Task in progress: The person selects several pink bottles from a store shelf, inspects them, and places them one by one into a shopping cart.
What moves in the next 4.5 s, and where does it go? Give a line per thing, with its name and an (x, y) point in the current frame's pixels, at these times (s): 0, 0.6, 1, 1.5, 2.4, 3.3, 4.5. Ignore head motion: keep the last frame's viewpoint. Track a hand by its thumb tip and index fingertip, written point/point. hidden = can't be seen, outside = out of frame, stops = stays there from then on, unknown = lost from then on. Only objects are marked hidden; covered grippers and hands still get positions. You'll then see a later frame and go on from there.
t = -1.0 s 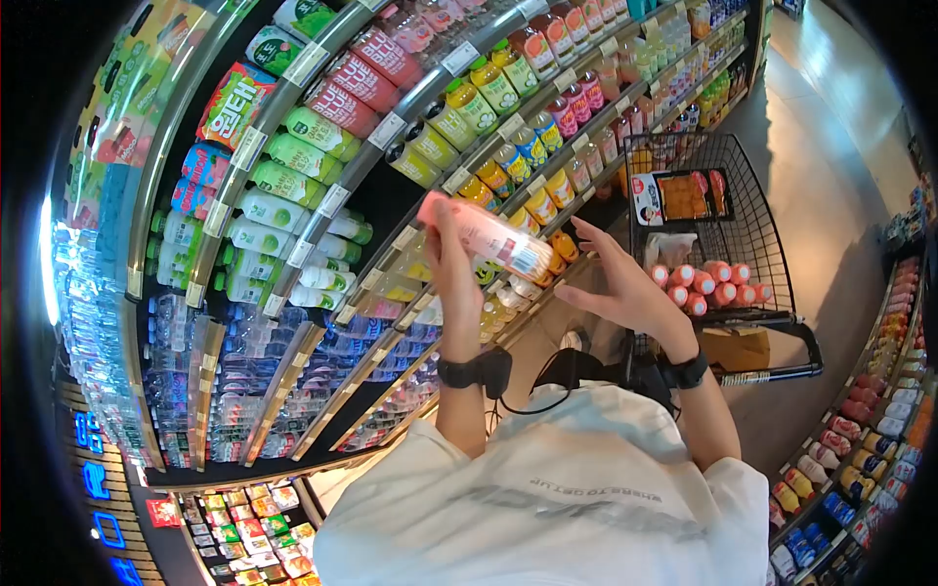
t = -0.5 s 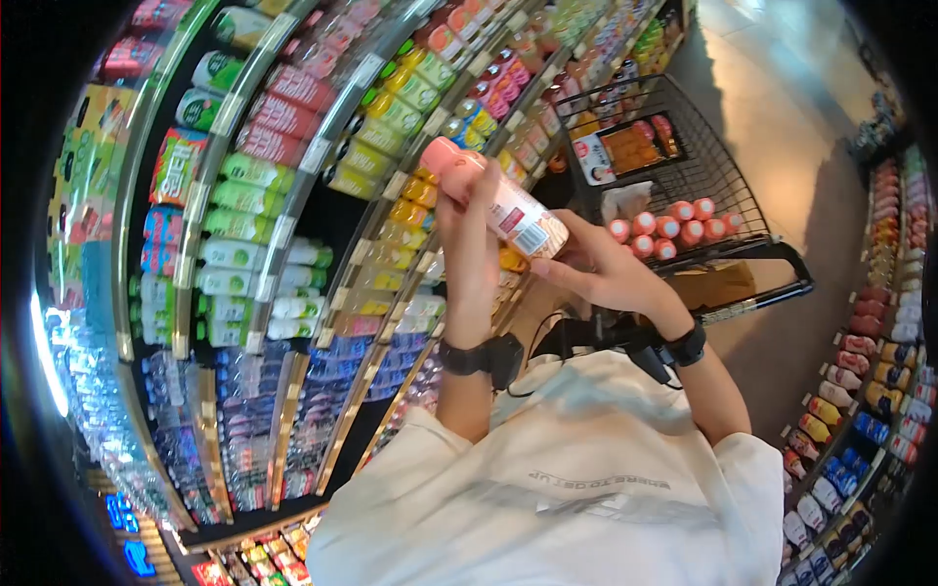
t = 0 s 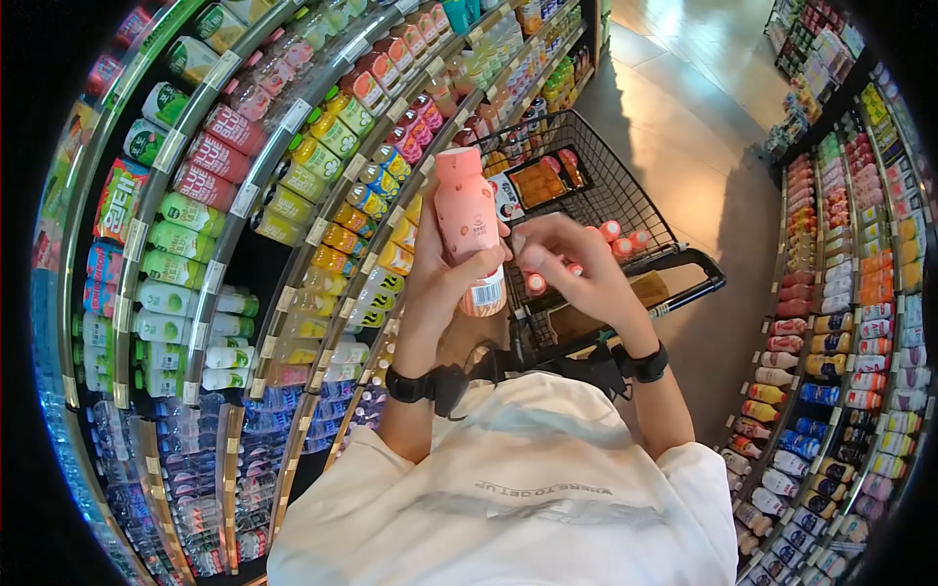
pink drink bottle: (469, 230) (551, 246) (550, 241) (626, 211) (622, 225) stops
white cloth wipe: (530, 230) (530, 230) (530, 230) (530, 230) (542, 223) (549, 208) (358, 447)
left hand: (505, 252)/(472, 181) (542, 292)/(530, 232) (518, 280)/(511, 208) (447, 270)/(430, 233) (534, 229)/(531, 229) (548, 209)/(542, 206) (352, 428)/(344, 417)
right hand: (527, 259)/(520, 236) (594, 220)/(590, 206) (603, 192)/(595, 209) (632, 202)/(634, 198) (704, 256)/(702, 256) (570, 352)/(579, 329) (363, 474)/(350, 423)

